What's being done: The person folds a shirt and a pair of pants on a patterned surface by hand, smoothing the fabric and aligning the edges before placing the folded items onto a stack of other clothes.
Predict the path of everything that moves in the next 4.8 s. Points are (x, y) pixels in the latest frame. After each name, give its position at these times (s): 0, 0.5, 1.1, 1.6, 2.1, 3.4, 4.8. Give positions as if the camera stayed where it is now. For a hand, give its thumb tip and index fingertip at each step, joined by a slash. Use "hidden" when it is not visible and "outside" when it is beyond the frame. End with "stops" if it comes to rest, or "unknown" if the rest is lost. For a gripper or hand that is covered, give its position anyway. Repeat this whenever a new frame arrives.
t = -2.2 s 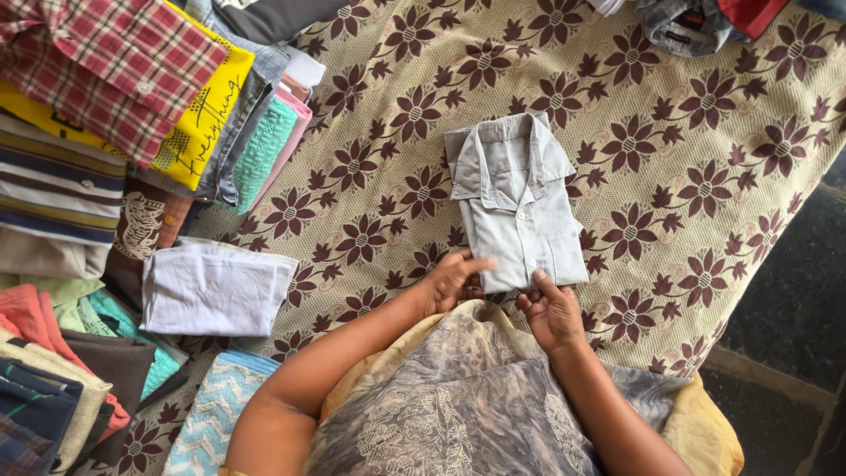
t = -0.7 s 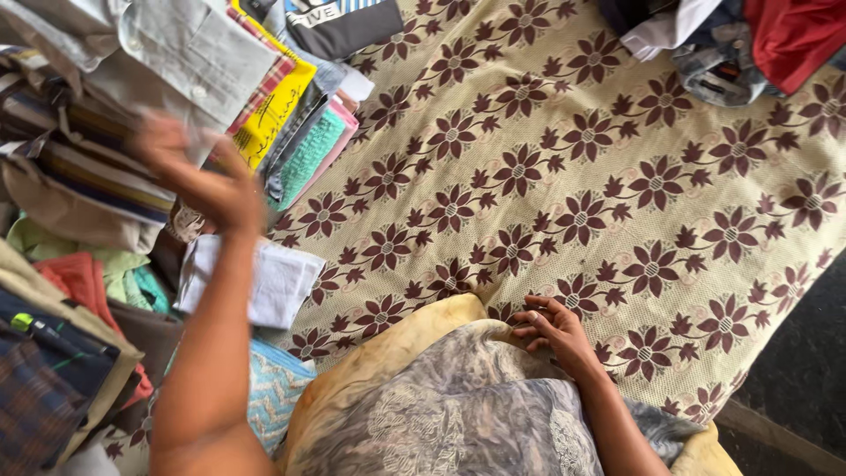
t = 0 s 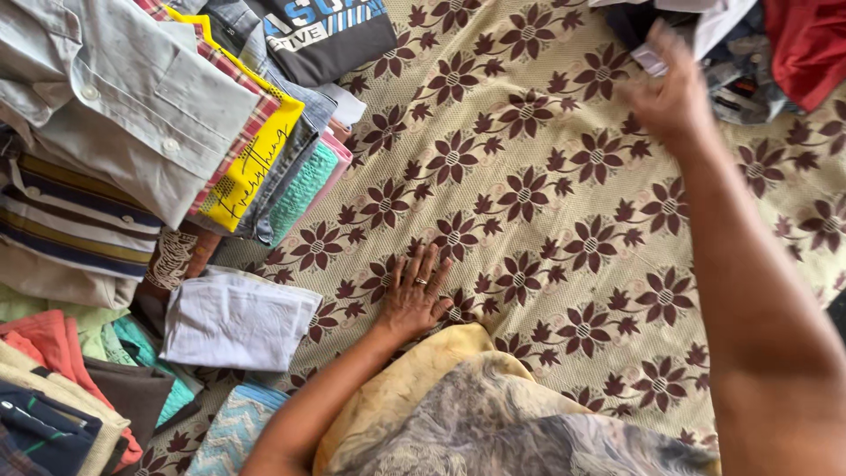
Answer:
white pants: (716, 19) (636, 53) (566, 311) (603, 339) (634, 423) outside (684, 412)
left hand: (452, 301)/(446, 258) (451, 301)/(446, 260) (468, 345)/(482, 297) (588, 394)/(605, 351) (641, 362)/(614, 323) outside (334, 185)/(340, 178)
right hand: (619, 86)/(661, 33) (640, 163)/(637, 165) (616, 389)/(632, 369) (625, 354)/(642, 339) outside outside outside

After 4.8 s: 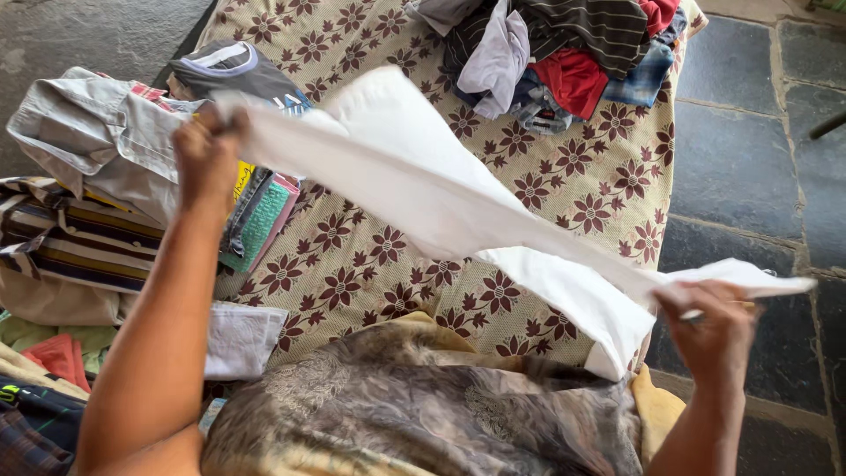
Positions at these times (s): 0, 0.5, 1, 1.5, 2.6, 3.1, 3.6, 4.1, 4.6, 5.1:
white pants: (443, 198) (483, 253) (461, 183) (481, 154) (469, 216) (465, 216) (463, 220) (467, 222) (468, 219) (472, 214)
left hand: (247, 122)/(252, 125) (309, 253)/(310, 259) (321, 127)/(328, 118) (325, 190)/(344, 189) (393, 263)/(395, 244) (396, 281)/(392, 220) (402, 289)/(398, 232) (408, 305)/(401, 249) (395, 315)/(396, 276) (382, 274)/(389, 272)
right hand: (657, 303)/(672, 308) (626, 321)/(628, 313) (659, 183)/(662, 203) (695, 206)/(692, 206) (609, 279)/(617, 258) (420, 271)/(423, 237) (573, 247)/(607, 231) (478, 281)/(487, 249) (593, 267)/(621, 254) (520, 310)/(533, 262)

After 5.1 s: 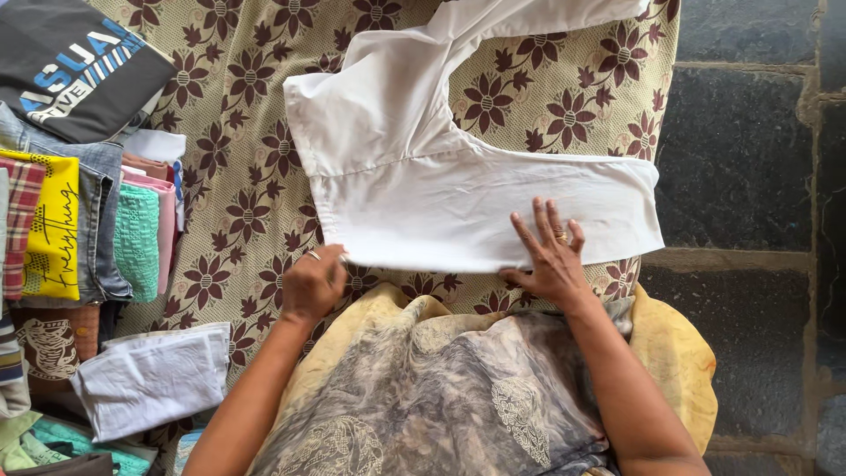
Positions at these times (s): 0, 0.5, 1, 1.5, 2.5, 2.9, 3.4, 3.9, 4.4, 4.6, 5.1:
white pants: (436, 156) (417, 166) (390, 113) (404, 166) (406, 185) (411, 184) (395, 171) (397, 176) (396, 174) (400, 173) (407, 174)
left hand: (336, 260)/(343, 252) (221, 216)/(225, 205) (166, 125)/(155, 116) (242, 256)/(264, 244) (409, 205)/(421, 171) (427, 170)/(432, 151) (428, 217)/(433, 188) (429, 276)/(423, 229) (403, 273)/(391, 228) (387, 277)/(369, 232) (341, 292)/(312, 244)
right hand: (510, 271)/(521, 212) (656, 217)/(654, 210) (750, 145)/(757, 134) (657, 223)/(653, 207) (679, 191)/(692, 184) (674, 181)/(684, 176) (635, 191)/(670, 167) (564, 227)/(588, 189) (614, 210)/(650, 186) (505, 260)/(522, 220) (627, 221)/(655, 209)

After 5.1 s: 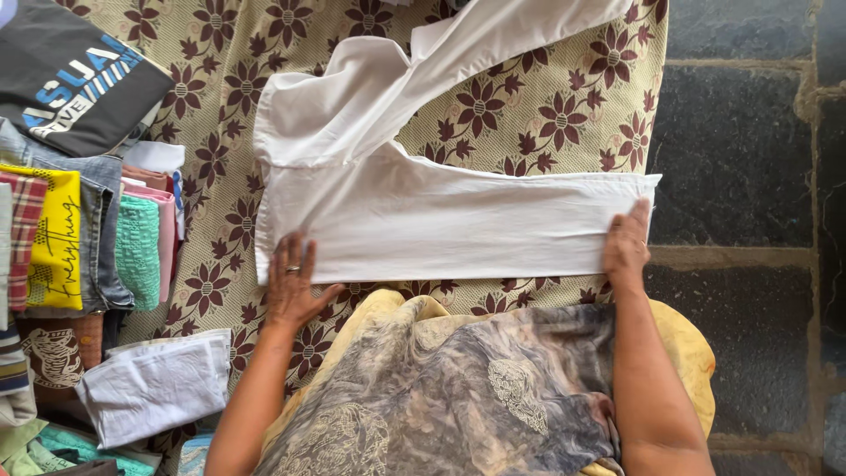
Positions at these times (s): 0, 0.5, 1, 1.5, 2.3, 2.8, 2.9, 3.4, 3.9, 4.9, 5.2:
white pants: (403, 172) (399, 167) (416, 184) (437, 219) (434, 203) (445, 207) (447, 209) (450, 196) (439, 195) (455, 207) (454, 196)
left hand: (341, 289)/(312, 242) (293, 277)/(299, 269) (267, 283)/(287, 277) (329, 314)/(333, 301) (314, 145)/(302, 112) (305, 123)/(295, 127) (310, 122)/(296, 129) (291, 118)/(264, 97) (396, 235)/(396, 219) (458, 300)/(480, 273) (456, 303)/(481, 279)
right hand: (618, 213)/(645, 202) (652, 224)/(668, 219) (752, 257)/(765, 251) (691, 304)/(725, 273) outside (681, 27)/(691, 7) (693, 42)/(701, 23) (715, 76)/(708, 67) (503, 224)/(513, 201) (489, 273)/(500, 267) (444, 265)/(427, 214)

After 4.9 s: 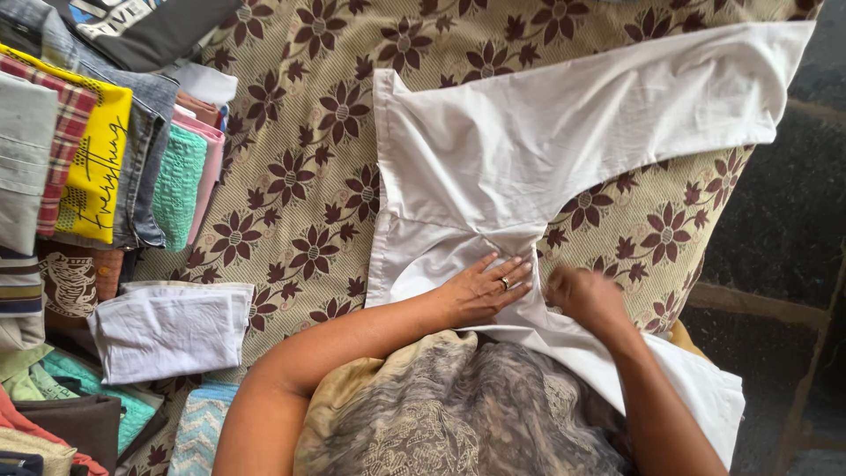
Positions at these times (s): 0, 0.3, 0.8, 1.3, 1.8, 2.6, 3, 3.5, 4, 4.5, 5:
white pants: (522, 212) (525, 199) (514, 195) (505, 193) (508, 194) (489, 193) (489, 198) (507, 199) (517, 210) (488, 214) (465, 221)
left hand: (502, 305)/(532, 283) (499, 308)/(531, 289) (428, 224)/(409, 205) (391, 206)/(380, 215) (398, 236)/(387, 246) (396, 235)/(384, 243) (391, 236)/(380, 245) (385, 215)/(376, 225) (377, 187)/(369, 192) (311, 190)/(310, 196) (292, 178)/(290, 191)
right hand: (542, 285)/(553, 281) (496, 268)/(489, 212) (543, 137)/(555, 93) (541, 129)/(552, 86) (528, 129)/(540, 85) (428, 181)/(417, 138) (419, 120)/(422, 71) (501, 202)/(516, 151) (522, 263)/(550, 220) (464, 307)/(475, 262) (437, 324)/(440, 279)

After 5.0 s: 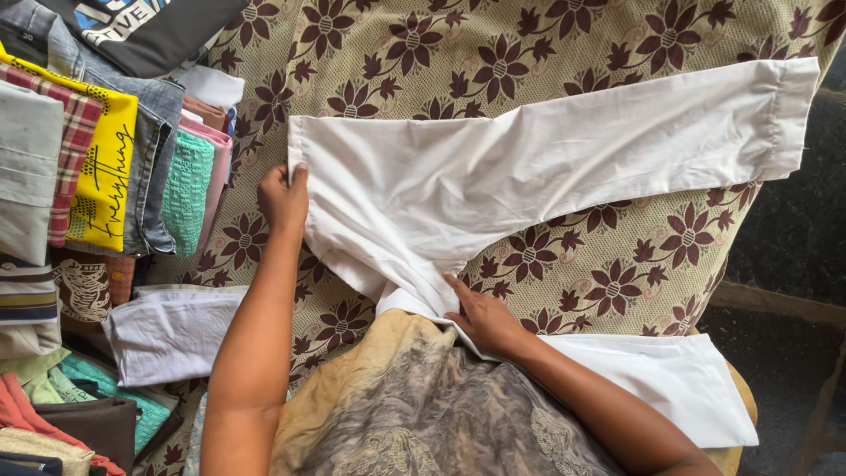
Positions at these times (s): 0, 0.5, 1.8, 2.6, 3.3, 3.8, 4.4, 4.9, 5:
white pants: (476, 212) (466, 197) (481, 199) (481, 201) (474, 201) (479, 195) (495, 188) (508, 190) (509, 196)
left hand: (302, 166)/(300, 179) (372, 212)/(368, 204) (428, 281)/(382, 198) (402, 223)/(354, 145) (336, 262)/(330, 255) (378, 291)/(378, 281) (387, 249)/(348, 210) (278, 202)/(287, 205) (268, 185)/(270, 187)
right hand: (446, 316)/(450, 270) (451, 308)/(451, 273) (695, 163)/(746, 129) (677, 121)/(725, 75) (622, 238)/(633, 224) (631, 328)/(617, 297) (670, 265)/(710, 239) (763, 307)/(761, 292) (785, 270)/(786, 259)

